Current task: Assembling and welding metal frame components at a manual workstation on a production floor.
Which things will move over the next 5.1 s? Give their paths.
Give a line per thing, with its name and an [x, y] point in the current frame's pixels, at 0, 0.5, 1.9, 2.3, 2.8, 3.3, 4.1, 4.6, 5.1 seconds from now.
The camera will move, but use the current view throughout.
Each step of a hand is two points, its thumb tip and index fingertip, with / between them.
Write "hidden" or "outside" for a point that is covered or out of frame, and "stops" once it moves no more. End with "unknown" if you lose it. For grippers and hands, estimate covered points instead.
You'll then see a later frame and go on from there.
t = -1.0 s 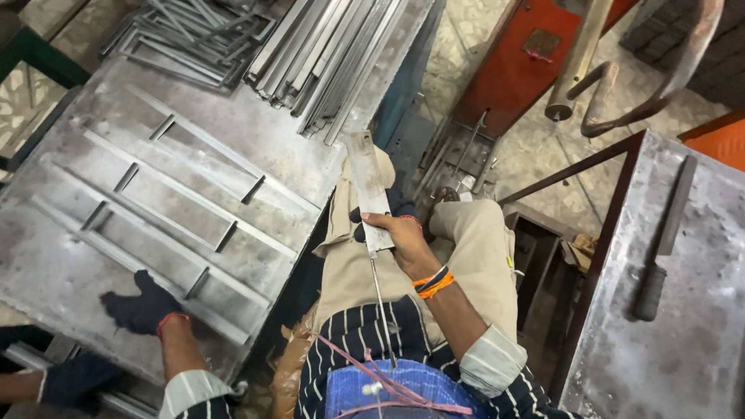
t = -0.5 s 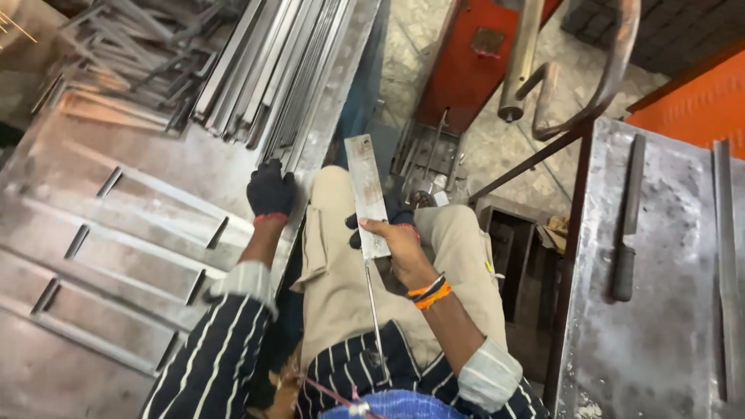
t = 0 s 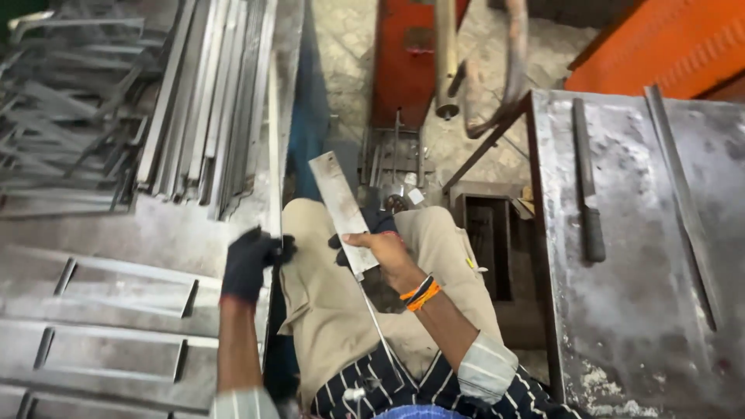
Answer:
flat metal jig plate with rod: [346, 215] [340, 186] [343, 182] [333, 191] [339, 198] [324, 210] [338, 193] [360, 180] [378, 168]
long metal angle strip: [275, 157] [307, 122] [320, 168] [322, 191] [335, 208] [324, 219] [332, 191] [354, 186] [371, 167]
metal rail with rectangular frame: hidden hidden hidden [124, 285] [124, 285] [114, 280] [247, 166] [313, 171] [343, 162]
left hand: [271, 232]/[278, 231] [310, 165]/[311, 158] [309, 139]/[319, 143] [300, 151]/[314, 149] [259, 195]/[266, 202] [165, 273]/[167, 261] [213, 108]/[164, 63] [299, 118]/[266, 76] [314, 101]/[282, 56]
right hand: [347, 238]/[340, 240] [346, 199]/[352, 216] [341, 191]/[338, 185] [365, 216]/[341, 239] [373, 227]/[362, 232] [359, 234]/[350, 250] [364, 221]/[343, 234] [387, 224]/[376, 234] [404, 217]/[387, 244]

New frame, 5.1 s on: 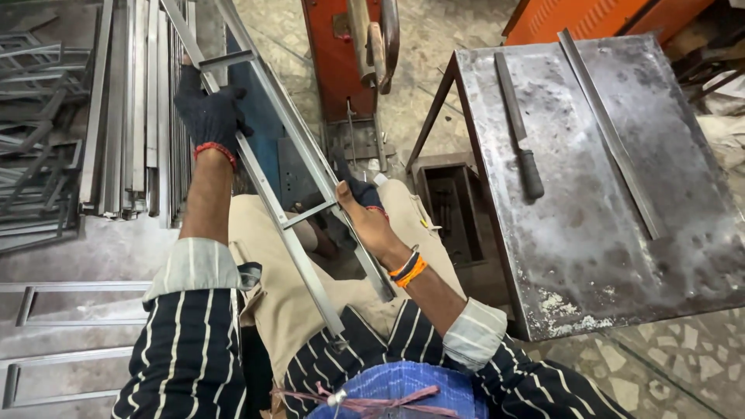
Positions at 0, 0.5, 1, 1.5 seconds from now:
flat metal jig plate with rod: [312, 145] [324, 144] [366, 137] [394, 160]
long metal angle strip: [305, 145] [317, 148] [362, 146] [387, 167]
metal rail with rectangular frame: [265, 140] [278, 140] [320, 121] [356, 144]
left hand: [238, 91]/[197, 52] [248, 85]/[216, 51] [312, 135]/[276, 99] [337, 163]/[305, 118]
right hand: [343, 187]/[338, 220] [353, 191]/[351, 227] [388, 174]/[367, 191] [416, 205]/[399, 226]

